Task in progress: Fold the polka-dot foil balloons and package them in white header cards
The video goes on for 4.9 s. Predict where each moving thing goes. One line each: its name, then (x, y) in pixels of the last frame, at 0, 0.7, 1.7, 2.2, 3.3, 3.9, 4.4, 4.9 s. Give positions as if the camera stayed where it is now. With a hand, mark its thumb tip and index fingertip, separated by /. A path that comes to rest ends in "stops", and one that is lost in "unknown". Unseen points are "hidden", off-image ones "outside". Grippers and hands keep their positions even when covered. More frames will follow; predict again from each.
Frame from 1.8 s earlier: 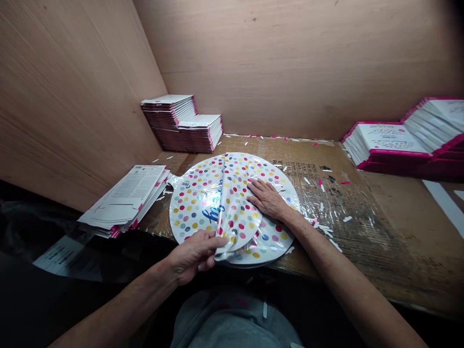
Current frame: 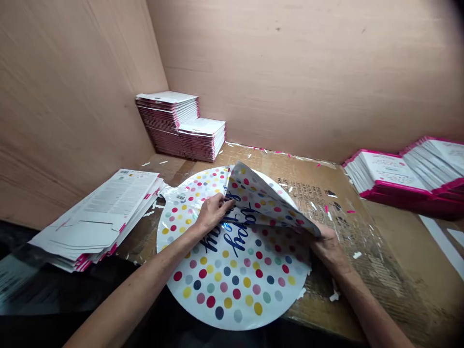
polka-dot foil balloon: (265, 201) (269, 203) (268, 210) (293, 217) (216, 222) (220, 221) (224, 213) (213, 207)
left hand: (234, 199)/(228, 205) (254, 198)/(243, 182) (241, 189)/(230, 177) (261, 226)/(273, 202) (197, 231)/(200, 208) (202, 227)/(226, 227) (206, 224)/(208, 231) (211, 208)/(203, 214)
right hand: (296, 226)/(294, 226) (292, 202)/(296, 208) (297, 233)/(285, 227) (288, 246)/(285, 241) (236, 208)/(241, 222) (225, 250)/(215, 245) (241, 210)/(240, 216) (219, 199)/(224, 193)

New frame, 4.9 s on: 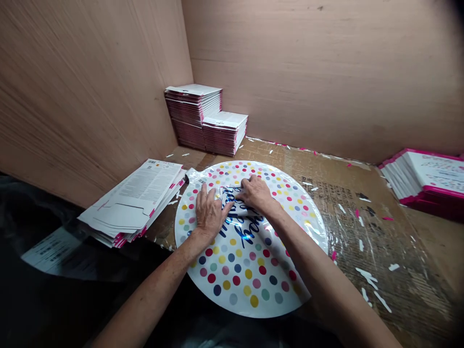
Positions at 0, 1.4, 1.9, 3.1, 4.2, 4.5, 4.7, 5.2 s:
polka-dot foil balloon: (234, 201) (305, 262) (277, 268) (264, 241) hidden hidden hidden hidden
white header card sleeve: (133, 196) hidden (239, 220) (252, 188) (272, 217) (272, 216) (269, 232) (292, 255)
right hand: (241, 194)/(246, 188) (301, 238)/(302, 245) (275, 239)/(278, 247) (276, 226)/(279, 212) unknown

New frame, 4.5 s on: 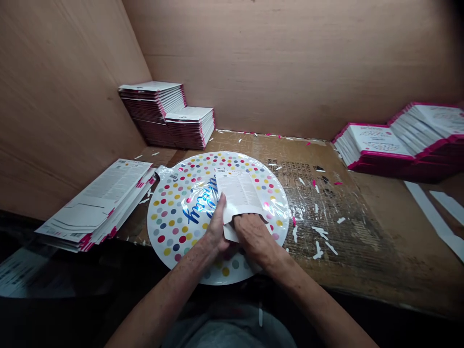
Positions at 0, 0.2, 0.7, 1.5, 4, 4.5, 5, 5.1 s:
white header card sleeve: (239, 198) (237, 212) (260, 228) (265, 231) (189, 114) stops
polka-dot foil balloon: (214, 211) (214, 211) (214, 211) (214, 211) (214, 211) (225, 201) (203, 178) (216, 190)
left hand: (226, 192)/(250, 204) (231, 201)/(221, 210) (255, 225)/(249, 207) (259, 228)/(256, 210) (173, 122)/(170, 130) (163, 229)/(164, 236) unknown

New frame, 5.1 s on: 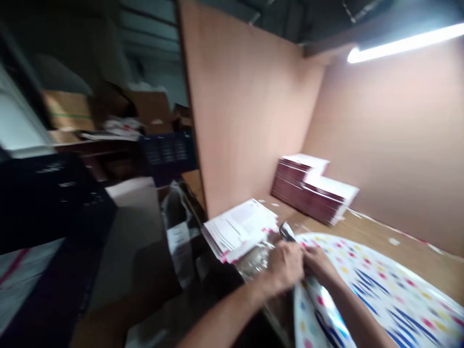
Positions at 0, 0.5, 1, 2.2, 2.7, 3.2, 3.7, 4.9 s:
polka-dot foil balloon: (373, 300) outside outside (402, 331) (370, 317) (406, 321) (401, 310) (424, 291)
left hand: (296, 257)/(299, 259) (289, 264)/(283, 246) outside (427, 299)/(411, 265) outside/(360, 294) (384, 338)/(358, 339) (391, 346)/(345, 318) (369, 273)/(358, 261)
right hand: (290, 248)/(303, 265) (354, 274)/(357, 282) outside outside (405, 265)/(402, 251) outside outside outside

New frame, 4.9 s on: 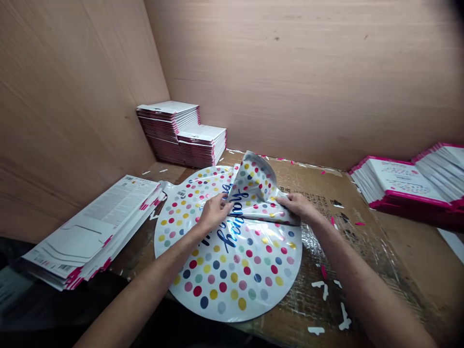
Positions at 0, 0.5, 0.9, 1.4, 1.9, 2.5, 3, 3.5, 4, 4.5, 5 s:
polka-dot foil balloon: (260, 193) (256, 202) (274, 210) (243, 248) (224, 229) (222, 222) (223, 226) (216, 217) (216, 260) (235, 275) (269, 292)
white header card sleeve: (96, 224) (96, 224) (96, 224) (96, 224) (96, 224) (96, 224) (96, 224) (96, 224) (96, 224) (94, 222) (204, 238)
left hand: (231, 202)/(228, 195) (245, 205)/(238, 191) (245, 200)/(234, 187) (218, 241)/(230, 236) (197, 245)/(198, 237) (197, 239)/(197, 223) (202, 240)/(215, 230) (205, 222)/(198, 218) (196, 230)/(193, 221) (137, 221)/(129, 224) (230, 230)/(222, 232)
right hand: (275, 199)/(281, 210) (269, 217)/(264, 202) (290, 230)/(286, 233) (258, 295)/(252, 238) (237, 229)/(240, 238) (210, 245)/(208, 238) (241, 239)/(235, 243) (222, 205)/(228, 199) (207, 243)/(222, 248) (231, 250)/(240, 258) (268, 268)/(277, 272)

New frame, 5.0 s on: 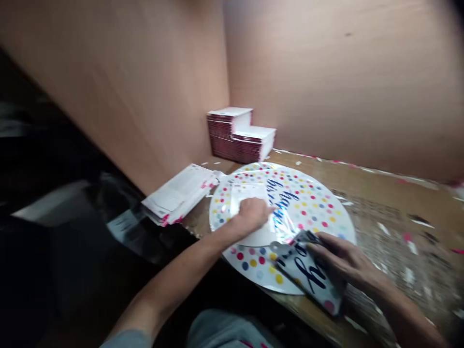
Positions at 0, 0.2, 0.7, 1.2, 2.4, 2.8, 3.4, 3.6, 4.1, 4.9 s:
polka-dot foil balloon: (310, 271) (297, 263) (270, 243) (280, 232) (281, 240) hidden hidden hidden hidden hidden
white header card sleeve: (252, 213) (258, 212) (251, 194) (271, 183) (285, 196) (282, 208) (324, 261) (328, 269) (331, 274) (334, 264)
left hand: (275, 212)/(267, 214) (255, 222)/(254, 216) (252, 214)/(250, 220) unknown
right hand: (313, 248)/(321, 258) (292, 238)/(299, 250) (275, 221)/(280, 210) (294, 210)/(295, 213) (281, 248)/(275, 224) unknown

